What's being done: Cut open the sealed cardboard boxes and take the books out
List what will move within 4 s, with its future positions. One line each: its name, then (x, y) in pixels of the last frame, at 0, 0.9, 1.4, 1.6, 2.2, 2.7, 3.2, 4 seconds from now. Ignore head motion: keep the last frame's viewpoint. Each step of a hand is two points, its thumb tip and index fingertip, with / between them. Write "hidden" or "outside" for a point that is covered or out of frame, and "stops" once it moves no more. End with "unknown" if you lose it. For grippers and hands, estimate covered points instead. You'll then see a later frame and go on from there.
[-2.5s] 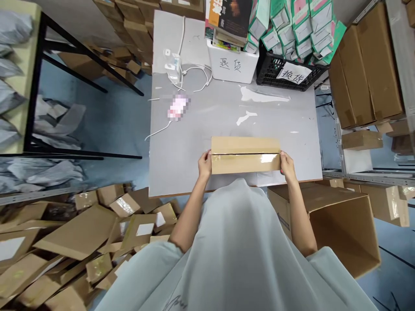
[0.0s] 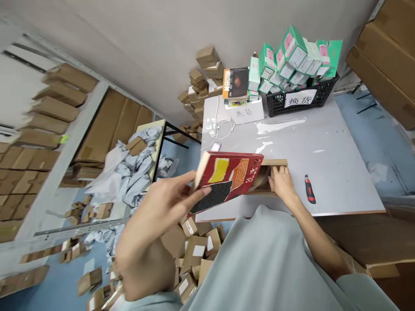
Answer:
long brown cardboard box: (265, 176) (244, 199) stops
red paperback book: (226, 179) (223, 158) (232, 178) (241, 171) (221, 171) (231, 162) (230, 168) (239, 167)
left hand: (211, 189)/(211, 184) (228, 188)/(222, 173) (224, 201)/(226, 196) (227, 202)/(213, 178) (206, 188)/(218, 174) (214, 179)/(214, 163) (202, 174)/(203, 161) (200, 181)/(202, 163)
right hand: (271, 176)/(271, 166) (245, 169)/(254, 148) (225, 184)/(237, 163) (247, 178)/(255, 164) (251, 169)/(263, 154) (241, 166)/(244, 159) (250, 171)/(250, 165) (259, 171)/(260, 166)

